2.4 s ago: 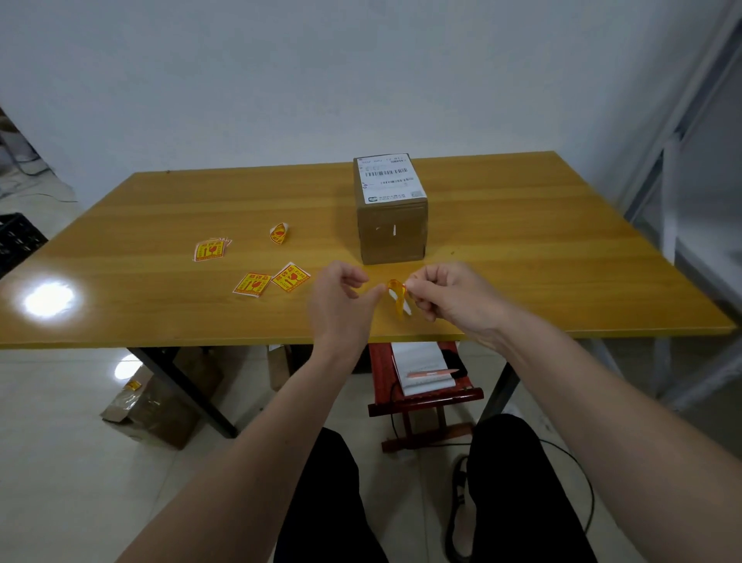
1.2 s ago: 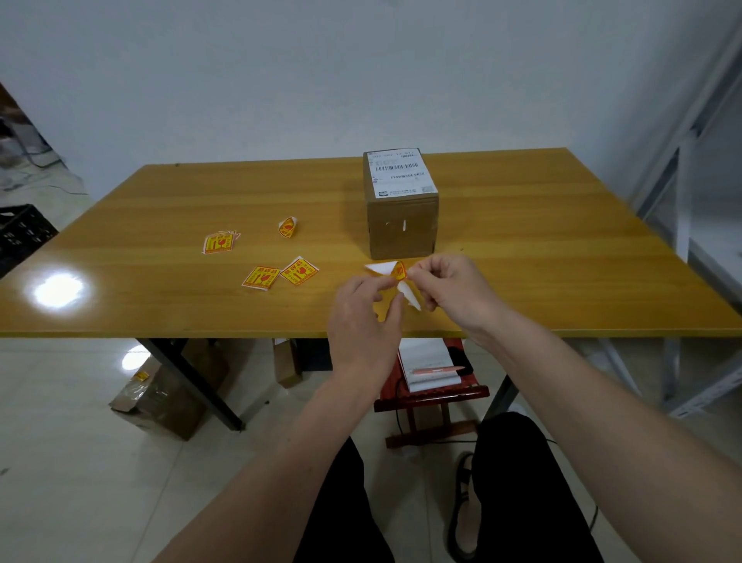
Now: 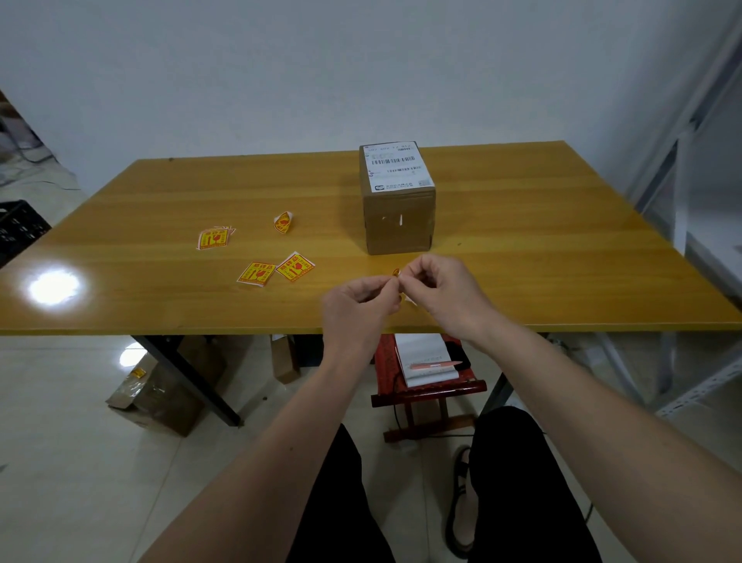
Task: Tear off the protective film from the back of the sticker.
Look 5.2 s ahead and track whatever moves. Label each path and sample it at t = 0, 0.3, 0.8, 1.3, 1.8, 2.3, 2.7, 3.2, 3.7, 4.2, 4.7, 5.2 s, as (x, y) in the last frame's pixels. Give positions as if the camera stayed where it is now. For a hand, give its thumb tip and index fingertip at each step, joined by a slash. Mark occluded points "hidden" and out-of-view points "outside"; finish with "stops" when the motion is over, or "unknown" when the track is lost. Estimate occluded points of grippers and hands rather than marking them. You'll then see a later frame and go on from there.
left hand: (399, 281)/(405, 277) (398, 279)/(406, 282) (399, 282)/(405, 281) (400, 282)/(403, 284) (399, 272)/(404, 275) (389, 276)/(398, 275) (385, 282)/(398, 283) (380, 284)/(395, 284) (373, 283)/(391, 284) (373, 284)/(390, 280) (367, 288)/(382, 284) (364, 287)/(373, 285)
right hand: (397, 275)/(400, 289) (399, 280)/(399, 287) (403, 279)/(403, 288) (406, 275)/(405, 287) (393, 272)/(400, 280) (398, 279)/(406, 283) (404, 282)/(409, 286) (409, 281)/(413, 287) (411, 280)/(417, 285) (414, 272)/(421, 279) (412, 275)/(417, 281) (418, 267)/(423, 274)

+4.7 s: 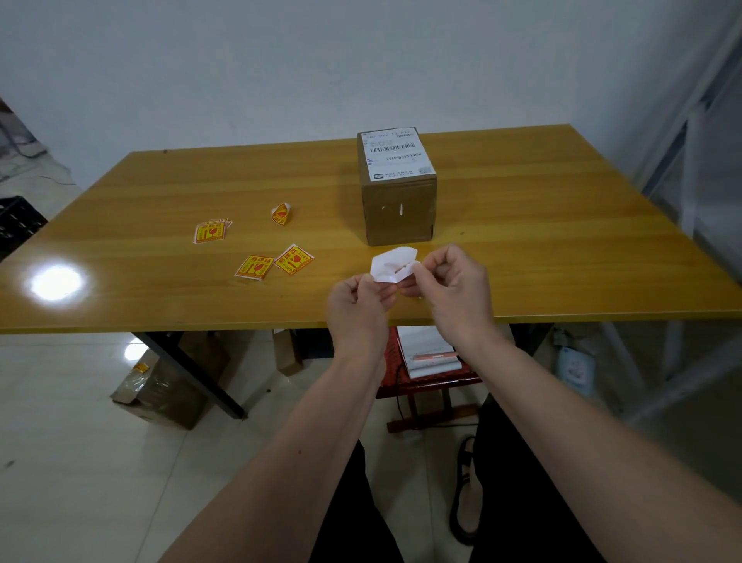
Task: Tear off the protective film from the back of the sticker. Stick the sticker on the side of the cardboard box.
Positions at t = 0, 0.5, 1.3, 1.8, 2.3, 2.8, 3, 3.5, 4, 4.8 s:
yellow and red fragile sticker: (392, 262) (385, 258) (386, 263) (384, 272) (369, 286) (377, 284) (378, 276) (413, 270) (413, 266) (409, 210)
small white backing film strip: (407, 270) (411, 263) (411, 266) (414, 272) (424, 268) (404, 289) stops
left hand: (367, 281)/(382, 276) (364, 279)/(373, 277) (366, 282)/(390, 280) (361, 283)/(382, 279) (348, 293)/(366, 289) (362, 287)/(365, 288) (374, 285)/(373, 284) (396, 268)/(367, 260) (391, 255)/(400, 261) (387, 215)/(379, 166)
right hand: (414, 266)/(419, 273) (420, 258)/(425, 265) (409, 275)/(425, 267) (405, 284)/(429, 273) (418, 278)/(432, 267) (421, 261)/(425, 261) (377, 292)/(384, 268) (417, 252)/(418, 261) (426, 249)/(425, 257) (404, 199)/(416, 201)

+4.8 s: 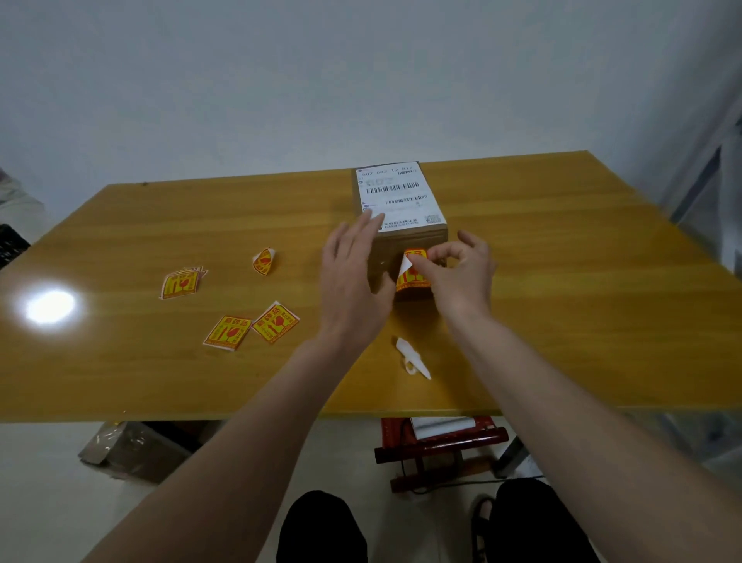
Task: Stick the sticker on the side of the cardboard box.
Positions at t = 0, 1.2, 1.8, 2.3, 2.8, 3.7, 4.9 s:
yellow and red fragile sticker: (414, 269) (403, 259) (407, 265) (406, 262) (402, 258) stops
left hand: (387, 274)/(376, 215) (390, 256)/(382, 223) (388, 263)/(380, 222) (390, 260)/(381, 222) (385, 251)/(383, 224) (379, 249)/(383, 223) (389, 255)/(383, 223)
right hand: (408, 254)/(423, 259) (395, 249)/(413, 256) (403, 255)/(414, 259) (397, 250)/(411, 255) (400, 247)/(414, 255) (429, 253)/(430, 249) (402, 253)/(412, 215)

